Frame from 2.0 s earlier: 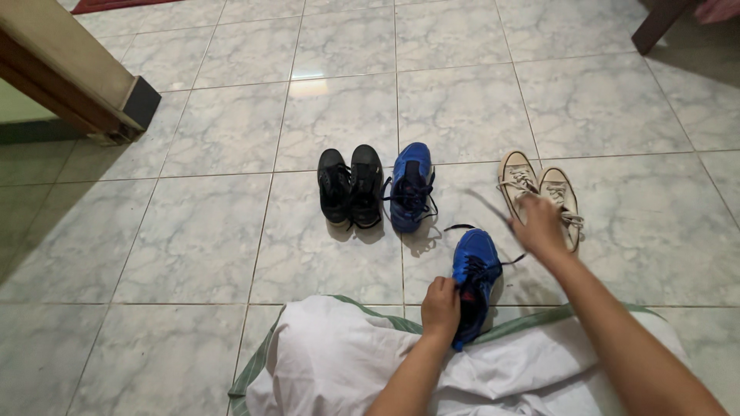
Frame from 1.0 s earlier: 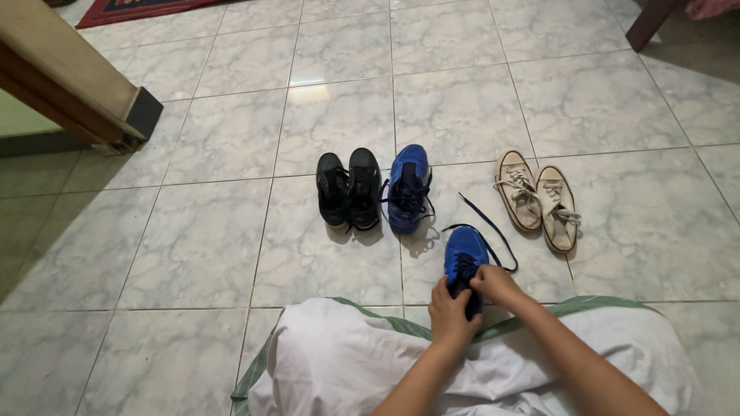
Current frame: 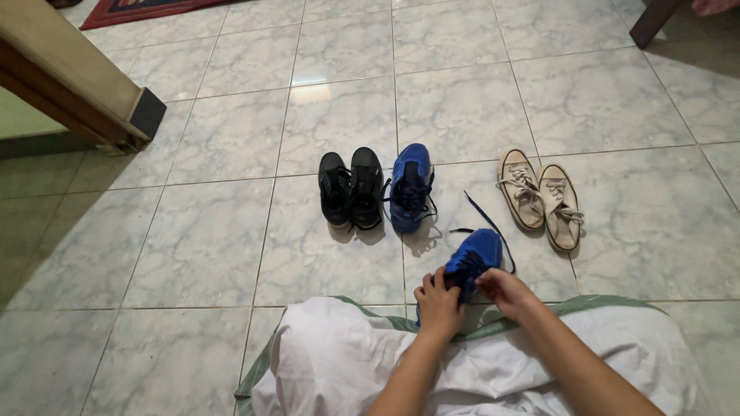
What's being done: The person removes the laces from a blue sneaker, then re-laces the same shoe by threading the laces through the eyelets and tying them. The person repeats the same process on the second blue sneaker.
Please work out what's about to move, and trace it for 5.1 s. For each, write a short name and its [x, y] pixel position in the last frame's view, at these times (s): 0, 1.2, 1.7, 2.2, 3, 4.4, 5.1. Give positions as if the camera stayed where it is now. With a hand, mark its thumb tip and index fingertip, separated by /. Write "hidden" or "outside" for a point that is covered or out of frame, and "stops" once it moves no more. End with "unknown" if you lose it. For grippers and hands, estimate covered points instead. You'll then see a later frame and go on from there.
navy shoelace: [472, 266] [503, 267] [505, 270] [502, 259] [481, 266] [459, 266] [457, 268]
left hand: [463, 306]/[457, 294] [461, 303]/[455, 293] [458, 302]/[458, 296] [461, 303]/[458, 293] [464, 309]/[468, 281] [474, 327]/[476, 287] [458, 313]/[474, 289]
right hand: [484, 274]/[483, 275] [559, 251]/[568, 251] [560, 232]/[564, 240] [558, 239]/[572, 241] [442, 215]/[432, 217] [473, 263]/[476, 259] [477, 264]/[470, 258]

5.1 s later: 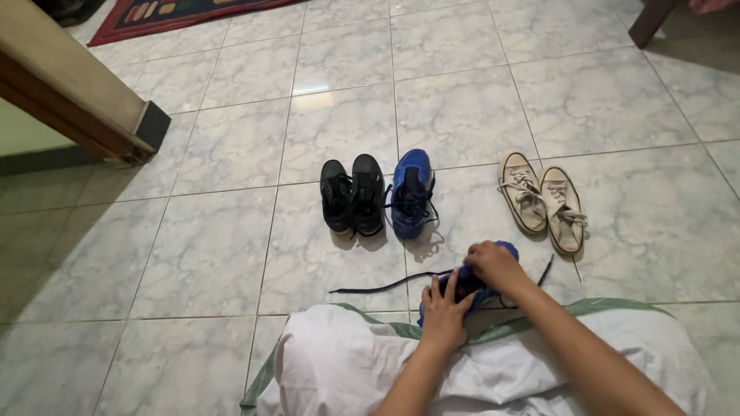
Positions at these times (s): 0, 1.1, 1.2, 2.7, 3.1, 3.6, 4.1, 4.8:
blue sneaker: [469, 282] [474, 279] [474, 281] [466, 280] [472, 279] [468, 280] [461, 270] [459, 270]
navy shoelace: [458, 274] [481, 270] [479, 274] [463, 271] [481, 272] [461, 275] [478, 277] [492, 281]
left hand: [459, 319]/[475, 295] [457, 320]/[475, 294] [457, 320]/[475, 294] [470, 282]/[465, 282] [463, 285]/[465, 284] [452, 283]/[459, 287] [434, 275]/[444, 277] [435, 277]/[444, 278]
right hand: [477, 270]/[470, 264] [520, 234]/[513, 225] [496, 245]/[486, 237] [470, 258]/[471, 255] [500, 230]/[505, 222] [470, 287]/[472, 285] [508, 278]/[496, 260] [557, 269]/[545, 277]

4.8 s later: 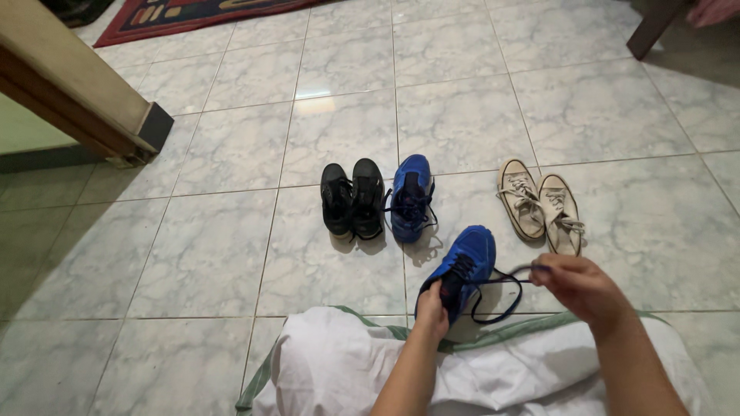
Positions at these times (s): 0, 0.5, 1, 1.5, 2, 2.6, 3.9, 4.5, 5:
navy shoelace: [491, 283] [489, 301] [463, 270] [409, 306] [431, 298] [464, 279] [481, 271] [468, 276] [476, 301]
left hand: [435, 279]/[444, 280] [460, 288]/[451, 276] [452, 293]/[450, 278] [438, 278]/[451, 281] [473, 304]/[466, 292] [469, 302]/[458, 282] [468, 299]/[458, 282] [462, 289]/[458, 282] [467, 295]/[455, 279]
right hand: [556, 272]/[544, 280] [492, 277]/[488, 273] [459, 285]/[464, 289] [413, 341]/[418, 333] [472, 277]/[471, 283] [497, 277]/[492, 269] [590, 244]/[593, 246] [478, 299]/[480, 292] [519, 274]/[525, 277]

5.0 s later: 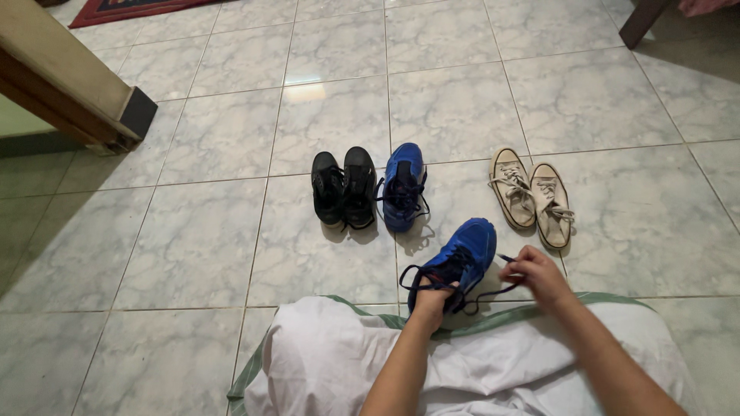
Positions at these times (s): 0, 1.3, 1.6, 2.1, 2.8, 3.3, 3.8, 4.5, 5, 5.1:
blue sneaker: [457, 265] [459, 274] [461, 269] [456, 276] [459, 279] stops
navy shoelace: [468, 291] [455, 275] [463, 266] [454, 274] [455, 272] [470, 271] [474, 246] [463, 267] [470, 265] [477, 265]
left hand: [459, 286]/[447, 270] [465, 292]/[455, 280] [460, 291]/[448, 278] [463, 294]/[454, 280] [467, 297]/[457, 284] [468, 297]/[457, 283] [468, 299]/[456, 284] [463, 293]/[453, 282] stops
right hand: [510, 264]/[516, 267] [468, 261]/[467, 254] [516, 222]/[523, 226] [462, 252]/[459, 251] [473, 259]/[468, 260] [490, 230]/[482, 222] [498, 204]/[502, 204] [479, 268]/[475, 272] [496, 275]/[496, 261] [517, 258]/[515, 246]

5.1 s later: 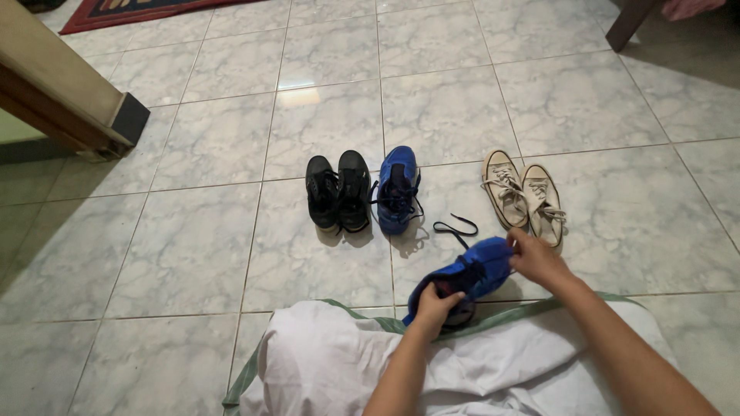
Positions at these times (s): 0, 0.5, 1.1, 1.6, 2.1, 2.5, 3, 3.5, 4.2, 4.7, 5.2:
blue sneaker: [460, 278] [456, 272] [456, 272] [455, 270] [455, 271] [456, 273] [454, 272] [457, 271] [455, 278] [440, 277] [429, 277]
navy shoelace: [473, 268] [467, 263] [482, 265] [469, 263] [488, 282] [469, 263] [485, 279] [522, 294] [494, 346] [496, 334] [498, 320]
left hand: [461, 295]/[450, 285] [458, 289]/[448, 279] [455, 288]/[445, 276] [455, 288]/[447, 277] [454, 287]/[445, 274] [458, 291]/[448, 279] [457, 290]/[447, 277] [457, 291]/[447, 278] [444, 277]/[452, 284] [432, 276]/[436, 279] [428, 276]/[427, 275]
right hand: [513, 261]/[511, 249] [487, 281]/[477, 267] [525, 261]/[527, 250] [479, 287]/[479, 275] [545, 255]/[539, 257] [472, 273]/[480, 266] [493, 264]/[494, 267] [501, 232]/[505, 239] [461, 267]/[464, 264] [463, 265]/[462, 275] [464, 267]/[468, 283]

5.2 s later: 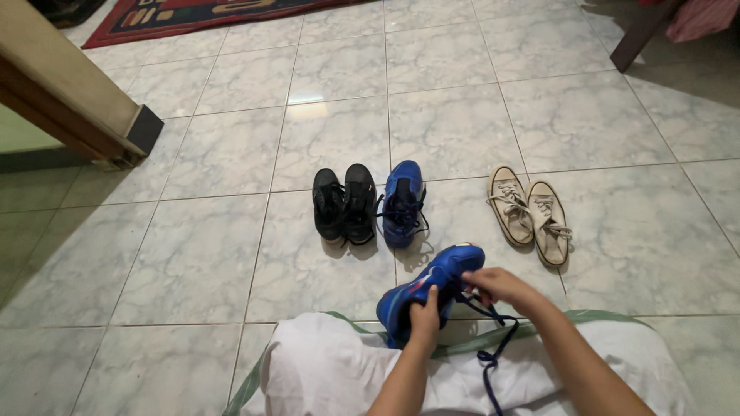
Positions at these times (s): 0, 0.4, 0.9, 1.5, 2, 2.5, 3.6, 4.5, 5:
blue sneaker: [432, 288] [432, 286] [434, 289] [448, 297] [441, 302] [441, 295] stops
navy shoelace: [502, 333] [496, 319] [495, 320] [502, 323] [499, 328] [497, 330] [488, 351] [432, 257] [446, 255]
left hand: [431, 287]/[430, 286] [429, 283]/[429, 286] [443, 289]/[440, 288] [439, 291]/[441, 291] [456, 304]/[451, 299] [453, 305]/[433, 298] [451, 307]/[441, 299] stops
right hand: [467, 278]/[471, 294] [523, 242]/[517, 248] [471, 254]/[468, 252] [615, 218]/[622, 216] [468, 288]/[462, 279] [477, 260]/[478, 251] [460, 286]/[465, 285] [461, 290]/[469, 286] [466, 289]/[465, 291]

